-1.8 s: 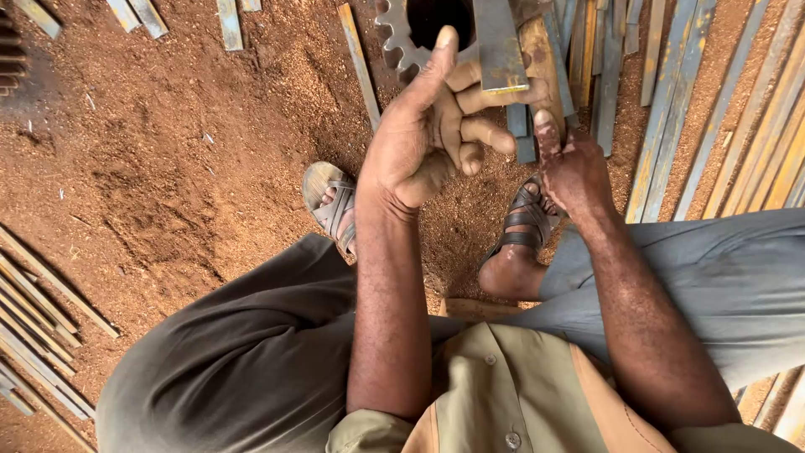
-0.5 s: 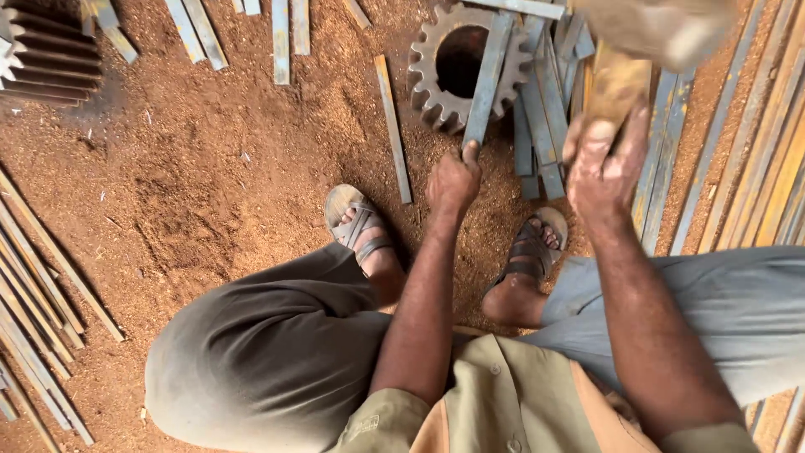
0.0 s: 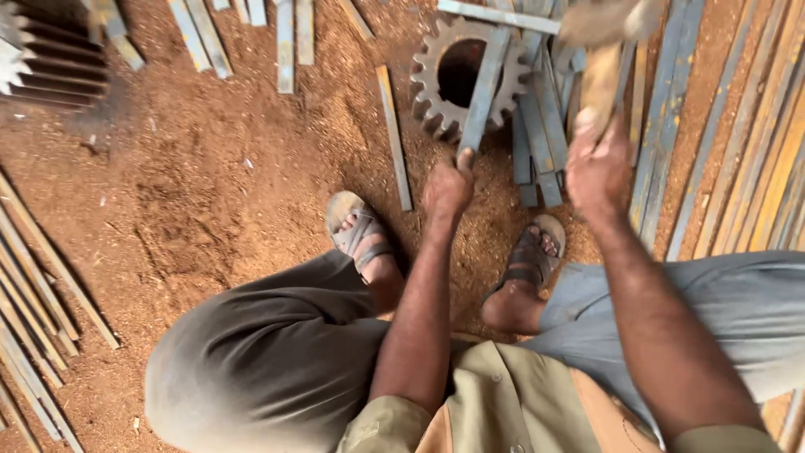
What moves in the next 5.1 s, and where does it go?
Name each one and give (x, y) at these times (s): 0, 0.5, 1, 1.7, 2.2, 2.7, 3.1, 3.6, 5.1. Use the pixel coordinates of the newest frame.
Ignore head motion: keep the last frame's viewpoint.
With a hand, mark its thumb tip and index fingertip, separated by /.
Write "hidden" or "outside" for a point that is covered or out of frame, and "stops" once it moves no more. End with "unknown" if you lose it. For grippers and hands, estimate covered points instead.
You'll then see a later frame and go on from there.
wooden-handled hammer: (601, 73) (541, 104) (548, 101) (537, 111) (524, 120) (698, 85) (541, 103) hidden (649, 42)
wide blue-grey metal strip: (484, 91) (491, 104) (504, 95) (498, 100) (477, 46) (484, 38) (490, 51) (490, 38) (502, 43)
left hand: (467, 155)/(461, 165) (471, 121)/(514, 145) (478, 83)/(532, 88) (440, 80)/(530, 86) (467, 114)/(463, 122) (470, 114)/(462, 125) (478, 124)/(467, 130) (472, 131)/(462, 114) (486, 137)/(479, 122)
right hand: (589, 127)/(595, 112) (539, 143)/(550, 142) (531, 142)/(539, 135) (529, 141)/(527, 133) (521, 155)/(533, 162) (616, 171)/(612, 142) (553, 146)/(546, 140) (589, 87)/(585, 87) (612, 113)/(606, 93)

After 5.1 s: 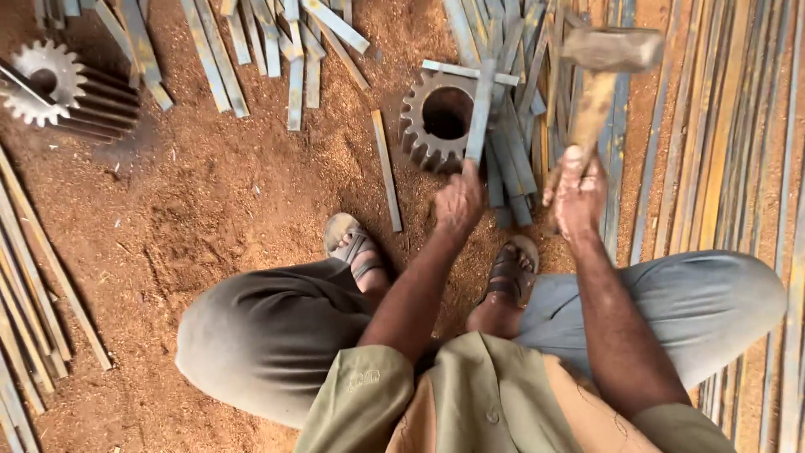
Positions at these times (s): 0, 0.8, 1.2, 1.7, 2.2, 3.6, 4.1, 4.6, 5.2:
wooden-handled hammer: (594, 101) (547, 106) (658, 68) (611, 62) (542, 99) (515, 129) (516, 134) (505, 142) (601, 117)
wide blue-grey metal strip: (482, 103) (488, 107) (484, 136) (479, 145) (475, 142) (479, 100) (478, 108) (456, 104) (471, 115)
left hand: (470, 178)/(464, 166) (467, 191)/(474, 153) (470, 214)/(476, 175) (461, 224)/(468, 182) (459, 219)/(460, 177) (448, 86)/(499, 111) (457, 94)/(500, 119) (455, 155)/(459, 175) (466, 172)/(463, 195)
right hand: (571, 154)/(565, 140) (550, 152)/(551, 161) (645, 106)/(605, 95) (589, 109)/(579, 104) (536, 155)/(546, 151) (510, 167)/(524, 174) (513, 174)/(527, 183) (504, 188)/(511, 191) (572, 154)/(555, 148)

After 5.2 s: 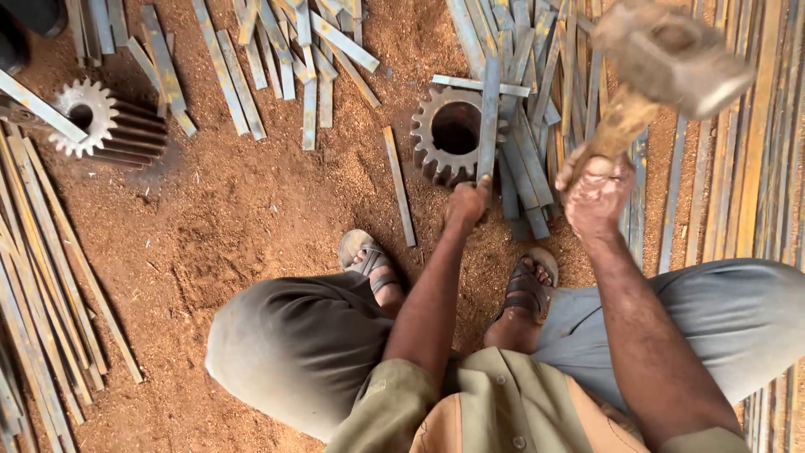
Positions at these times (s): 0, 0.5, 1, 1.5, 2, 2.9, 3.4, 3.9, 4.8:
wooden-handled hammer: (629, 116) (557, 112) (520, 149) (514, 158) (515, 152) (516, 153) (520, 162) (541, 125) (602, 71)
wide blue-grey metal strip: (488, 120) (480, 134) (457, 150) (566, 76) (572, 104) stops
narrow grey metal strip with rusty end: (399, 186) (399, 186) (399, 186) (399, 186) (392, 169) (385, 125) (476, 155) (480, 165) (481, 169)
left hand: (485, 179)/(484, 202) (475, 199)/(476, 215) (451, 188)/(448, 185) (510, 109)/(505, 84) (410, 215)/(387, 210) (410, 181)/(410, 173) (464, 187)/(464, 198) (476, 190)/(474, 208) (477, 191)/(474, 214)
right hand: (598, 157)/(579, 151) (548, 178)/(544, 176) (521, 188)/(513, 202) (508, 207)/(535, 192) (513, 212)/(541, 187) (517, 214)/(542, 187) (520, 217)/(550, 193) (532, 181)/(532, 197) (606, 122)/(575, 160)

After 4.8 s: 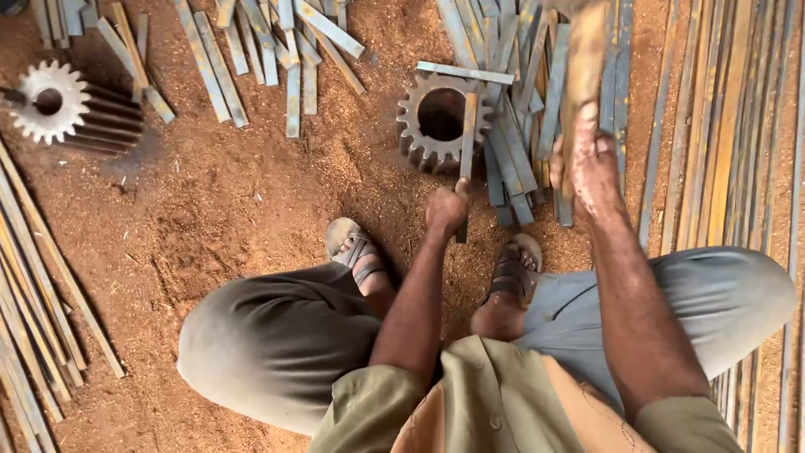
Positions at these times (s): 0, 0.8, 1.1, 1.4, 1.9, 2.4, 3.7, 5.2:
wooden-handled hammer: (585, 63) (599, 35) (514, 95) (509, 134) (504, 146) (611, 75) (519, 105) (501, 105)
narrow grey metal strip with rusty end: (467, 161) (467, 161) (461, 162) (459, 152) (465, 152) (469, 150) (467, 147) (463, 142)
left hand: (463, 183)/(459, 206) (461, 186)/(456, 209) (458, 184)/(455, 208) (455, 179)/(456, 206) (456, 207)/(452, 168) (465, 204)/(459, 176) (462, 211)/(453, 176) (454, 206)/(455, 177)
right hand: (588, 114)/(558, 151) (569, 85)/(553, 98) (525, 154)/(523, 167) (513, 190)/(510, 210) (511, 199)/(509, 206) (575, 139)/(542, 144) (525, 160)/(506, 179) (522, 151)/(519, 176)

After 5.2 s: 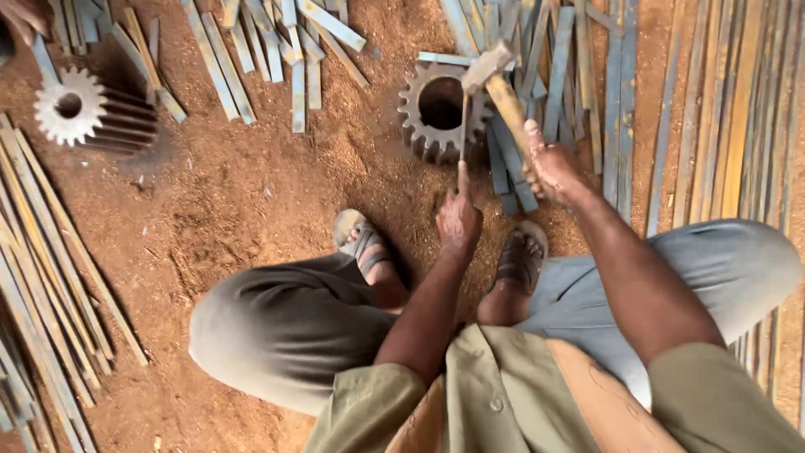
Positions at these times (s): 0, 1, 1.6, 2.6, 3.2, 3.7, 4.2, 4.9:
wooden-handled hammer: (506, 103) (504, 147) (494, 141) (496, 159) (493, 213) (506, 213) (533, 190) (506, 199)
narrow grey metal strip with rusty end: (464, 141) (471, 130) (481, 162) stops
left hand: (463, 206)/(463, 177) (461, 191)/(460, 154) (438, 164)/(411, 157) (435, 94)/(421, 99) (442, 96)/(419, 111) (522, 99)/(508, 95) (525, 95)/(510, 88) (510, 84)/(500, 84)
right hand: (529, 148)/(527, 172) (513, 179)/(521, 206) (499, 181)/(501, 206) (477, 202)/(482, 206) (469, 242)/(474, 256) (522, 205)/(528, 210) (592, 183)/(605, 198) (632, 229)/(642, 243)

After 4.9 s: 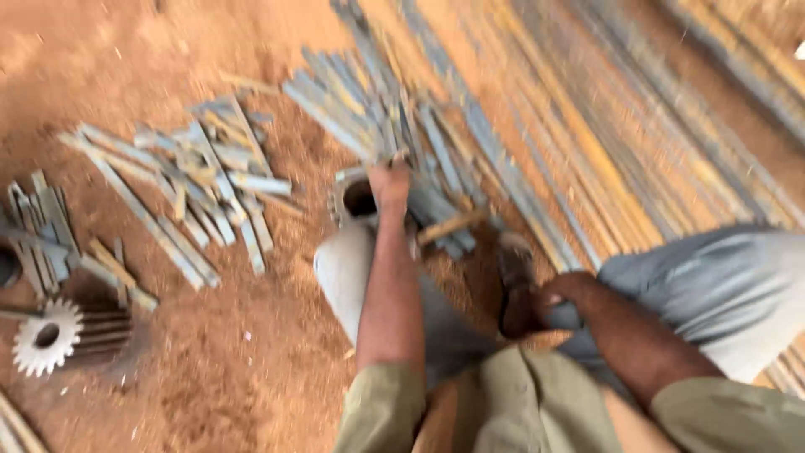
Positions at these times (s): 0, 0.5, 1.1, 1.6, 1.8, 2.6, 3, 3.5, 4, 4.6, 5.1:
wooden-handled hammer: (447, 226) (447, 226) (428, 289) (434, 281) (440, 283) (462, 297) (466, 317) (466, 320) (455, 301) (430, 227) (379, 163)
narrow grey metal strip with rusty end: (391, 207) (391, 207) (391, 207) (365, 234) (365, 233) (356, 230) (239, 289) (239, 289) (383, 246) (376, 240) (377, 243)
left hand: (400, 152)/(395, 155) (352, 184)/(340, 199) (379, 281)/(359, 288) (383, 265)/(394, 270) (393, 272)/(371, 253) (377, 234)/(327, 217) (327, 310)/(185, 154) (359, 260)/(353, 206) (404, 263)/(400, 264) (397, 256)/(405, 266) (398, 258)/(413, 277)
right hand: (543, 218)/(559, 226) (540, 203)/(548, 199) (461, 305)/(470, 303) (440, 297)/(446, 297) (449, 296)/(450, 287) (469, 319)/(469, 323) (471, 335)/(470, 344) (471, 311)/(467, 316) (446, 309)/(452, 300) (434, 241)/(435, 225) (379, 176)/(383, 162)

